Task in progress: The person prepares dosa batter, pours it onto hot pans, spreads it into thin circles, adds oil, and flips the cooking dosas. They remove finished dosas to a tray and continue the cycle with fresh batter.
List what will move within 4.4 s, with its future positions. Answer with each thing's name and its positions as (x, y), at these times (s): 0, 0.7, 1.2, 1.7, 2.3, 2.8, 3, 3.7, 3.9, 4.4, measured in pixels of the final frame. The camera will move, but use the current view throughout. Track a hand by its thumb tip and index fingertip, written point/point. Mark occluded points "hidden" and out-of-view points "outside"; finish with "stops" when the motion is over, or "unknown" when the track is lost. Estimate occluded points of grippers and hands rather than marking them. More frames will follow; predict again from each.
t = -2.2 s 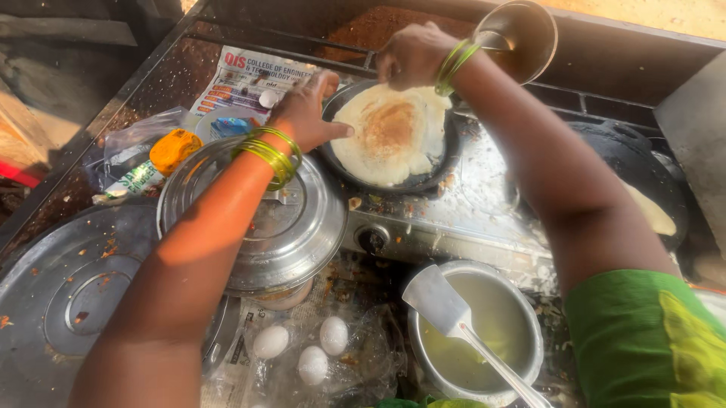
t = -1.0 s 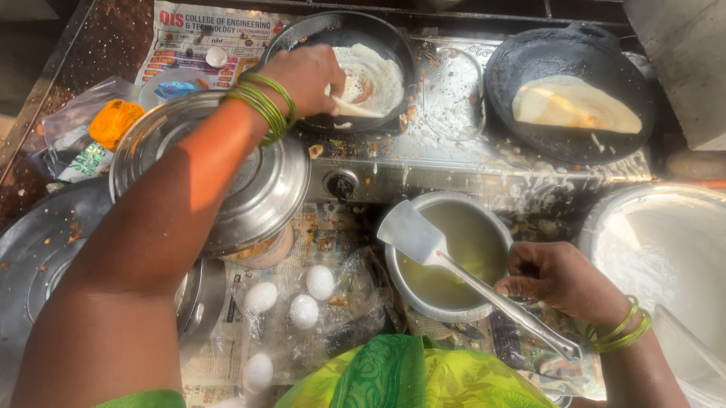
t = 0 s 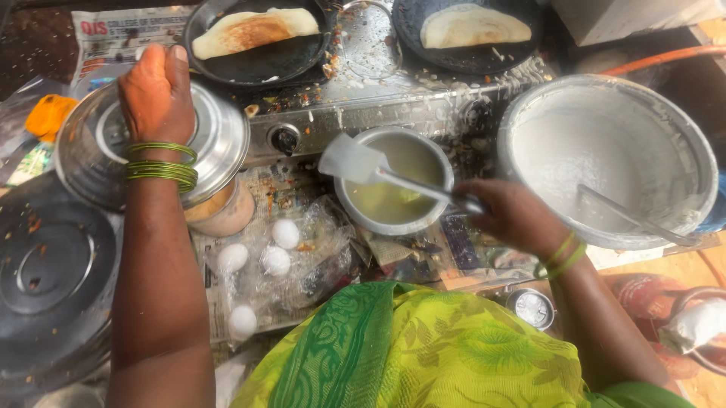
browned dosa: (255, 31) (255, 31) (255, 31) (255, 31) (255, 31) (255, 31) (254, 27) (251, 14) (157, 77) (48, 282)
pale folded dosa: (475, 27) (475, 27) (475, 27) (475, 27) (475, 27) outside (251, 43) outside (133, 65) (32, 260)
steel spatula: (383, 173) (330, 34) (506, 48) (490, 54) (498, 71) (364, 17) (314, 77) (307, 47) (228, 82) (301, 199)
left hand: (177, 46)/(172, 66) (161, 187)/(113, 155) (207, 144)/(180, 104) (250, 117)/(226, 72) (240, 98)/(223, 74) (132, 108)/(117, 104) (139, 121)/(121, 115) (98, 236)/(65, 231) (53, 334)/(37, 338) (37, 405)/outside
right hand: (460, 212)/(449, 194) (381, 66)/(366, 65) (574, 83)/(566, 79) (538, 119)/(531, 98) (550, 112)/(541, 93) (415, 65)/(404, 47) (376, 94)/(360, 84) (351, 79)/(335, 63) (315, 108)/(292, 91) (410, 206)/(387, 192)

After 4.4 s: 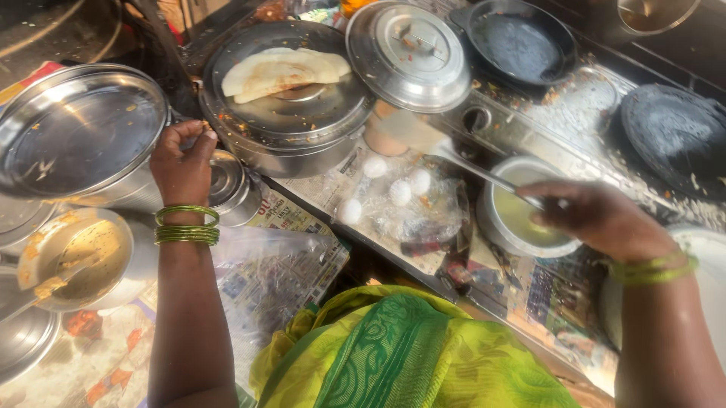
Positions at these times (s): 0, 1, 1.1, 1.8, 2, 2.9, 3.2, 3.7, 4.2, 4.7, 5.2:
steel spatula: (445, 153) (506, 205) stops
batter ladle: hidden hidden hidden (687, 361) outside outside outside outside outside outside outside
left hand: (211, 135)/(200, 129) (453, 115)/(445, 85) (464, 123)/(461, 81) (527, 155)/(552, 134) (534, 173)/(556, 151) (568, 184)/(568, 147) (561, 179)/(569, 150) (571, 153)/(566, 148) (572, 157)/(570, 149) (569, 164)/(569, 149) (568, 170)/(563, 148)
right hand: (527, 214)/(514, 193) outside outside/(615, 2) (689, 389)/(704, 390) outside outside outside outside outside outside outside

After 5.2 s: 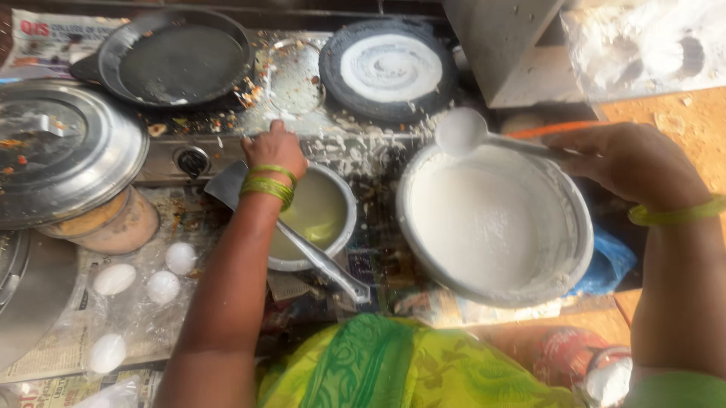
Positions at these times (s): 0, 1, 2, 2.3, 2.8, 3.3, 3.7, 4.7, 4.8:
steel spatula: (280, 226) (280, 226) (280, 226) (280, 226) (280, 226) (280, 226) (280, 226) outside outside
batter ladle: (497, 139) (501, 56) (280, 75) (227, 85) (222, 81) (372, 29) (514, 241) hidden hidden
left hand: (302, 160)/(288, 141) (215, 184)/(201, 152) (132, 212)/(65, 163) (139, 177)/(59, 129) (130, 173)/(69, 137) (130, 166)/(74, 133) (111, 152)/(73, 141) (61, 150)/(72, 151) (65, 151)/(75, 152)
right hand: (564, 162)/(551, 146) (568, 95)/(554, 80) (268, 106)/(266, 94) (239, 113)/(236, 105) (233, 100)/(228, 92) (383, 107)/(376, 83) (503, 233)/(497, 222) outside outside

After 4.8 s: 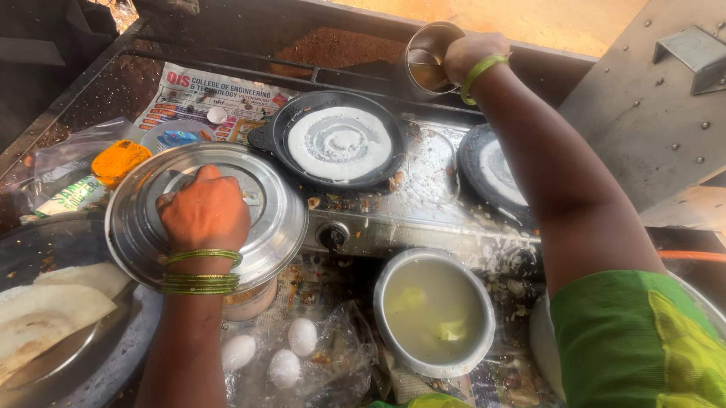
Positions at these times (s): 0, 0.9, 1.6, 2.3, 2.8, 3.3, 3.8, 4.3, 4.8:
steel spatula: (438, 63) hidden (477, 55) (585, 66) (712, 105) outside (665, 219) (641, 214) (437, 306)
domed steel lid with handle: (206, 210) (206, 210) (206, 210) (206, 210) (205, 208) (194, 206) (200, 191) (335, 112) (357, 120)
left hand: (231, 199)/(233, 198) (230, 198)/(237, 201) (229, 205)/(236, 201) (219, 194)/(225, 194) (214, 192)/(212, 178) (187, 174)/(192, 164) (198, 178)/(201, 158) (325, 95)/(314, 79) (356, 112)/(353, 86)
right hand: (459, 63)/(465, 65) (590, 20)/(583, 30) (539, 36)/(540, 48) (698, 68)/(697, 81) outside outside outside (663, 335)/(669, 300) (513, 384)/(505, 347)

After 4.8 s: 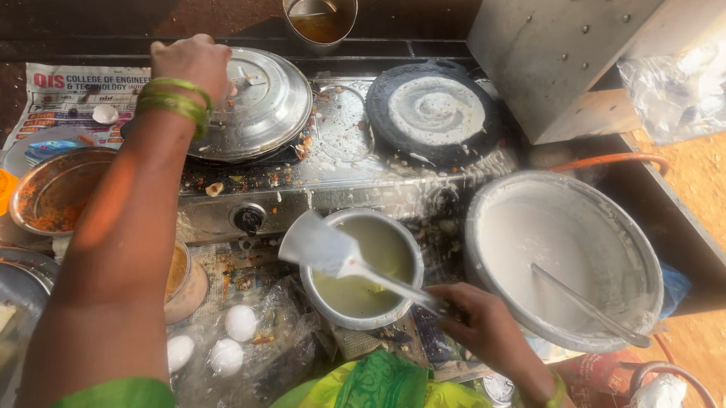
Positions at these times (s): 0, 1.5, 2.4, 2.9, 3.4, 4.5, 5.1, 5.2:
steel spatula: (361, 267) (361, 313) stops
batter ladle: (575, 297) (591, 277) (564, 259) (612, 283) (537, 247) (601, 248) (600, 300) (637, 293)
domed steel lid with handle: (236, 99) (263, 157) stops
left hand: (234, 89)/(225, 62) (514, 351)/(482, 289) (552, 349)/(483, 268) (551, 346)/(481, 266) (551, 345)/(483, 265) (547, 347)/(476, 264) (554, 358)/(479, 270) (553, 360)/(480, 272)
right hand: (440, 321)/(430, 289) (654, 279)/(657, 294) (606, 257)/(613, 261) (693, 287)/(675, 281) (564, 236)/(558, 242) (629, 251)/(642, 263) (658, 319)/(643, 306) (692, 316)/(682, 300)

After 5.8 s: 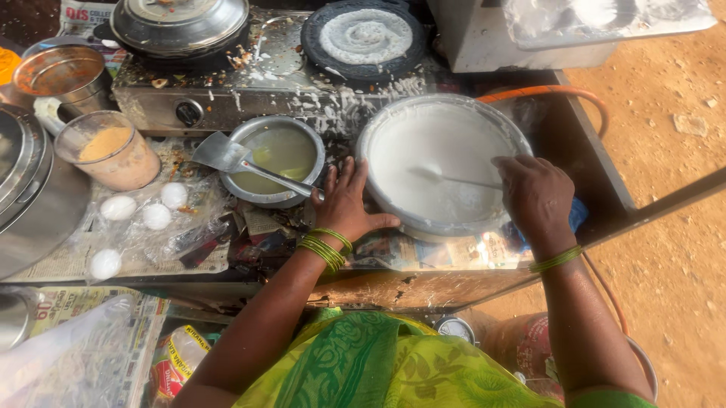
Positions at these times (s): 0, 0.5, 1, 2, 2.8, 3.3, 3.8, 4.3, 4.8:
domed steel lid with handle: (179, 19) (179, 19) (194, 21) hidden (392, 40) stops
left hand: (395, 226)/(361, 161) (248, 158)/(232, 150) (168, 127)/(132, 99) (169, 123)/(118, 90) (169, 123)/(117, 86) (169, 121)/(117, 84) (169, 123)/(116, 85) (169, 126)/(116, 88) (172, 130)/(121, 91)
right hand: (503, 164)/(495, 162) (314, 122)/(306, 111) (203, 1)/outside unknown

